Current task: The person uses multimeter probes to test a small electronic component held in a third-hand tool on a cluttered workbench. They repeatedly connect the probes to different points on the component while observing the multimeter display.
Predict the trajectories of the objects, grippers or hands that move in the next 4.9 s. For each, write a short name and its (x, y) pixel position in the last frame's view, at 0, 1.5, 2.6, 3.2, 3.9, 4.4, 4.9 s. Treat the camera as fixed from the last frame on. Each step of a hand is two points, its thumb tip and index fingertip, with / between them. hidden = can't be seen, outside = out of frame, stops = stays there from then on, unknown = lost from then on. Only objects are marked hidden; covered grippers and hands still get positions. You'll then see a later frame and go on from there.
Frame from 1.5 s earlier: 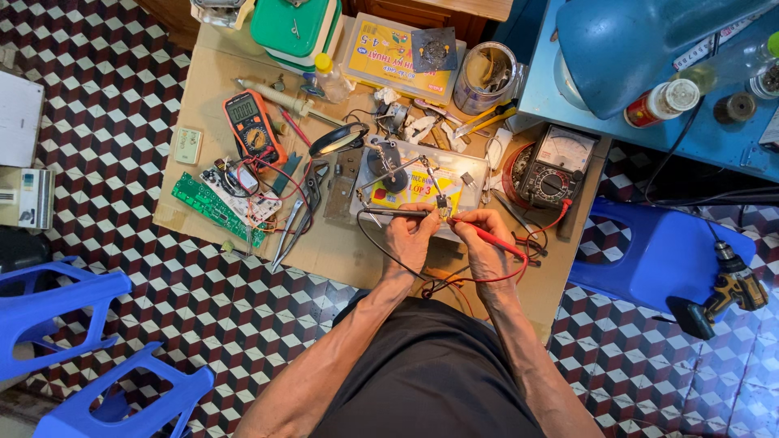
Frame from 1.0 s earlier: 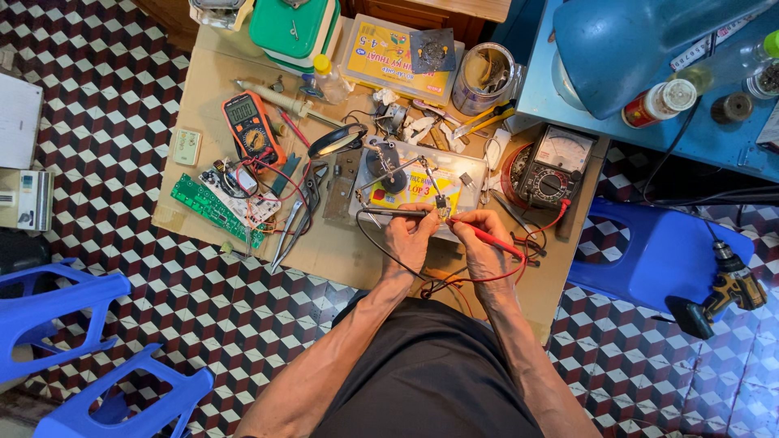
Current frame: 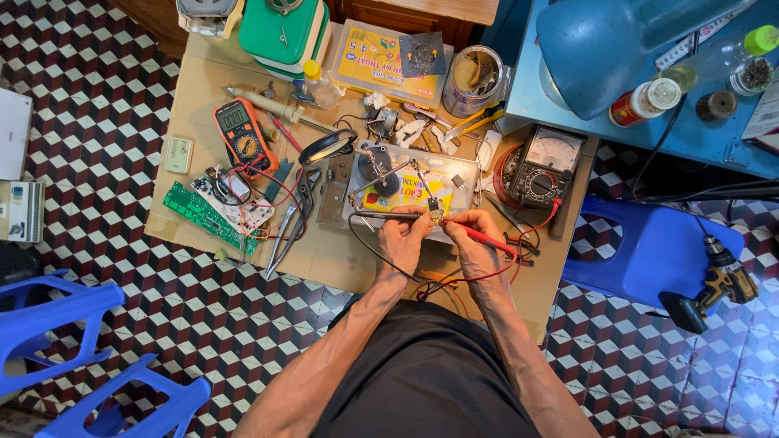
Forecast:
black multimeter probe: (387, 215) (387, 215) (394, 213) (391, 212) (405, 184) (395, 186) (404, 203)
red multimeter probe: (484, 238) (487, 237) (472, 243) (469, 240) (473, 218) (463, 213) (470, 195)
small black transistor: (433, 204) (433, 204) (433, 204) (433, 204) (435, 208) (430, 210) (450, 196)
left hand: (426, 215)/(423, 212) (425, 216)/(423, 213) (430, 217)/(426, 210) (427, 215)/(423, 209) (406, 202)/(416, 204) (423, 196)/(425, 201) (418, 208)/(422, 211)
right hand: (451, 224)/(454, 220) (451, 223)/(455, 218) (444, 229)/(448, 225) (441, 227)/(445, 222) (444, 211)/(437, 216) (436, 216)/(432, 221) (454, 202)/(455, 205)

